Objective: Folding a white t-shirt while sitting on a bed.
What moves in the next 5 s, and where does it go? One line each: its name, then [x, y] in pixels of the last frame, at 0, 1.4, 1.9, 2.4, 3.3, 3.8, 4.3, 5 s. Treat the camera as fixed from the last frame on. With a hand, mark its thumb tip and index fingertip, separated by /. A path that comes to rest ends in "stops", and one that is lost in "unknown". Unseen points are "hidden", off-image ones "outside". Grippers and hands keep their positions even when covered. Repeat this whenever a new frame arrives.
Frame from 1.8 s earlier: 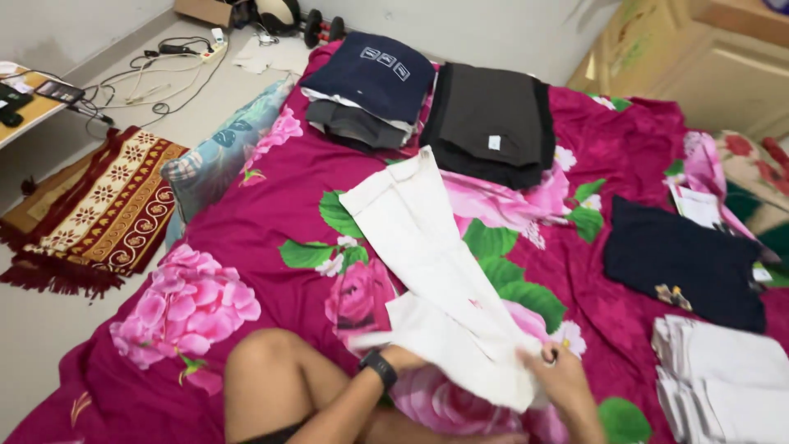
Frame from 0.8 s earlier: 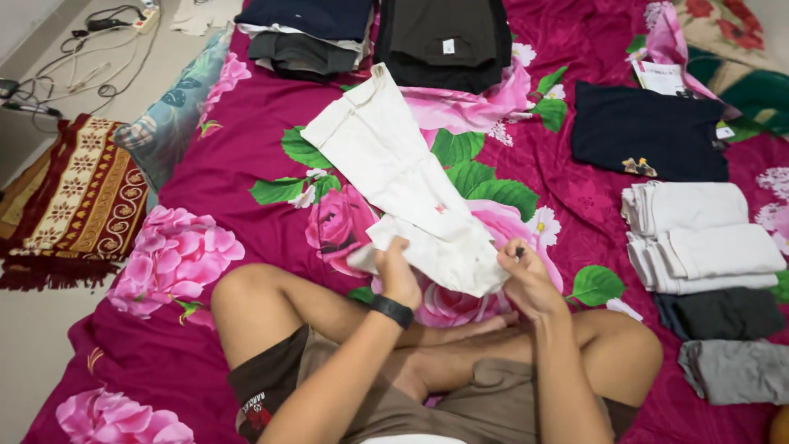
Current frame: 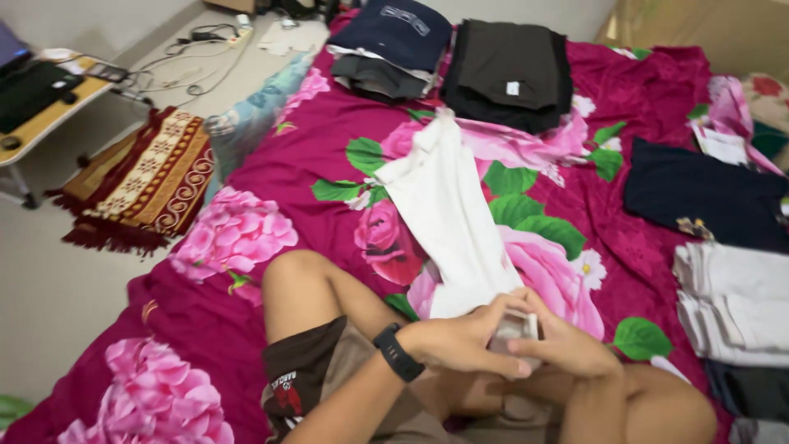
white t-shirt with red print: [454, 224] [547, 273] [622, 245] [601, 274] [506, 122] [479, 167] [442, 229] [429, 226]
left hand: [520, 375]/[532, 311] [506, 252]/[505, 242] [434, 201]/[449, 184] [362, 208]/[368, 183] unknown

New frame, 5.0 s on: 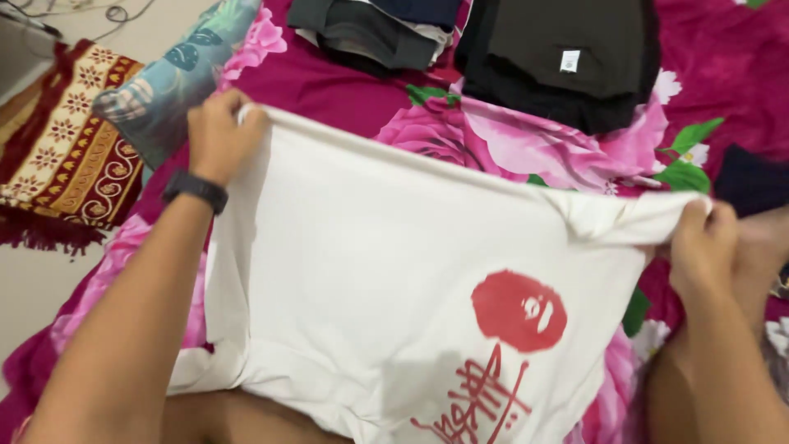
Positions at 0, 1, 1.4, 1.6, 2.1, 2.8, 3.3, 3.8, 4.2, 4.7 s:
white t-shirt with red print: [413, 277] [381, 245] [375, 246] [380, 244] [395, 251] [389, 250] [388, 248] [398, 217] [399, 219] [401, 246]
left hand: [258, 110]/[250, 110] [248, 233]/[226, 208] [254, 225]/[230, 207] [249, 226]/[223, 203] [180, 206]/[167, 181] [238, 146]/[213, 128] [245, 67]/[238, 61] [255, 150]/[228, 116] [225, 216]/[183, 219] [191, 245]/[171, 240]
right hand: [689, 197]/[678, 198] [550, 289]/[582, 263] [533, 303]/[545, 291] [507, 326]/[527, 306] [519, 319]/[533, 311] [516, 254]/[530, 237] [525, 125]/[533, 133] [561, 156]/[577, 128] [601, 213]/[587, 181] [458, 439]/[450, 424]

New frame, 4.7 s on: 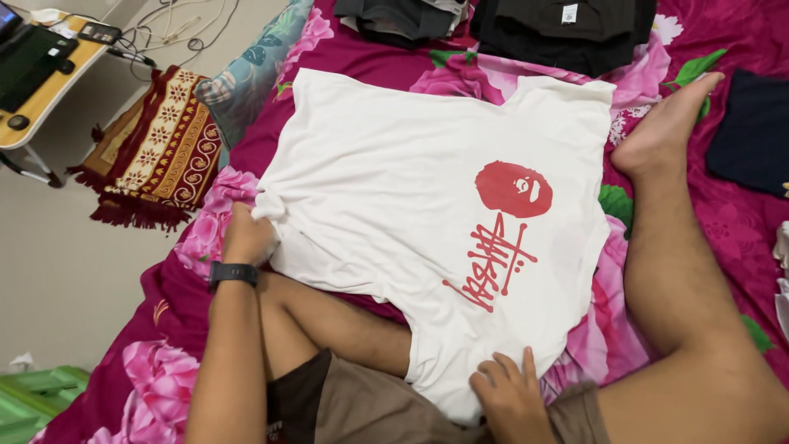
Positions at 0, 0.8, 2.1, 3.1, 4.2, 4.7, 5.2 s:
white t-shirt with red print: [432, 216] [430, 233] [401, 211] [412, 214] [403, 214] [403, 209] [399, 218]
left hand: [266, 215]/[253, 212] [254, 282]/[220, 274] [417, 175]/[419, 144] [324, 116]/[311, 90] [534, 141]/[537, 119] [526, 108]/[518, 100] [522, 109]/[518, 101]
right hand: [482, 389]/[475, 375] [527, 375]/[530, 371] [427, 180]/[446, 151] [557, 153]/[590, 134] [536, 150]/[552, 121] [539, 145]/[563, 115] [590, 98]/[603, 101]

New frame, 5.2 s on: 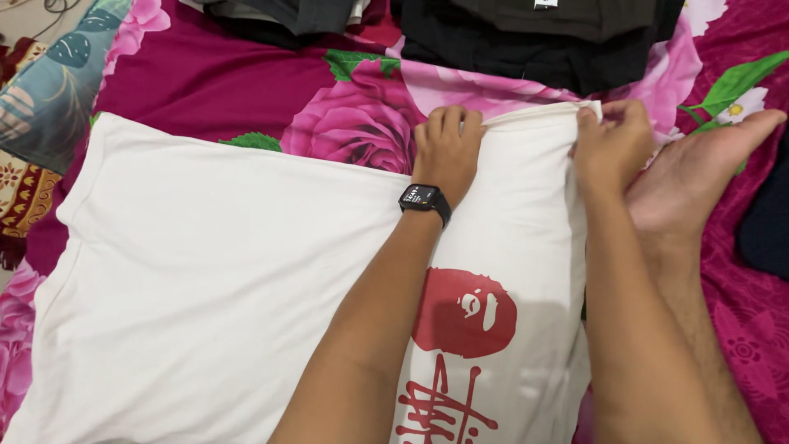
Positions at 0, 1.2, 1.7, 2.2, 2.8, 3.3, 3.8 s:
white t-shirt with red print: [314, 290] [318, 284] [323, 294] [324, 305] [327, 296] [328, 315] [330, 333]
left hand: [484, 130]/[478, 118] [486, 179]/[500, 146] [275, 195]/[269, 154] [333, 222]/[335, 183] [164, 203]/[129, 167] [167, 265]/[144, 229] [364, 344]/[368, 305]
right hand: [583, 109]/[600, 114] [502, 175]/[525, 137] [409, 241]/[432, 196] [352, 230]/[364, 188] [493, 255]/[523, 225] [490, 331]/[526, 293] [386, 358]/[401, 317]

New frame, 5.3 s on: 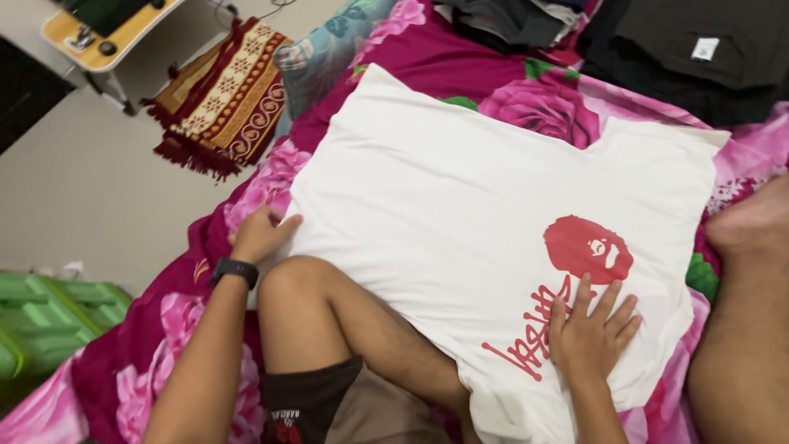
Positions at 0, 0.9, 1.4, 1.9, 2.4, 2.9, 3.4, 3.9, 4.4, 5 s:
white t-shirt with red print: [481, 241] [463, 250] [462, 228] [472, 226] [470, 232] [462, 248] [459, 262] [459, 256] [459, 256] [472, 256]
left hand: [298, 220]/[278, 221] [410, 232]/[416, 199] [430, 151]/[422, 121] [394, 91]/[391, 67] [368, 90]/[365, 81] [339, 120]/[338, 113] [324, 145]/[330, 148] [431, 177]/[433, 163] [596, 224]/[582, 214] [596, 224]/[586, 218]
right hand: [556, 301]/[587, 275] [537, 296]/[564, 266] [552, 225]/[583, 203] [616, 182]/[656, 162] [708, 154]/[716, 156] [741, 244]/[752, 238] [667, 277]/[690, 262] [662, 267]/[696, 236] [670, 249]/[687, 246] [686, 250]/[700, 242]

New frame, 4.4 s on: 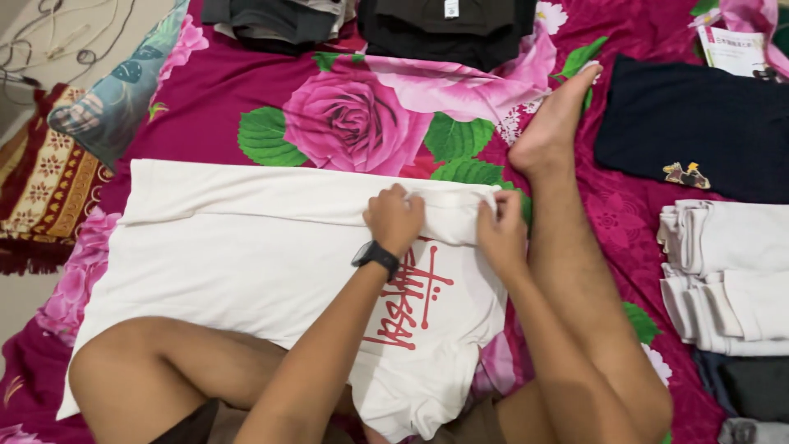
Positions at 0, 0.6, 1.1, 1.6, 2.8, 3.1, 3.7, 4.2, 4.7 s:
white t-shirt with red print: [308, 271] [303, 270] [303, 270] [296, 265] [335, 287] [334, 280] [316, 281] [313, 275] [325, 268]
left hand: [417, 202]/[406, 197] [410, 203]/[402, 200] [402, 206]/[392, 211] [416, 229]/[419, 203] [197, 187]/[185, 172] [199, 181]/[188, 178] [273, 227]/[275, 224] [251, 198]/[251, 183] [188, 184]/[150, 166]
right hand: [486, 204]/[498, 197] [482, 202]/[489, 193] [482, 210]/[501, 200] [454, 226]/[462, 204] [468, 245]/[478, 212] [468, 247]/[479, 213] [445, 264]/[444, 252] [430, 249]/[433, 236] [432, 230]/[449, 199]

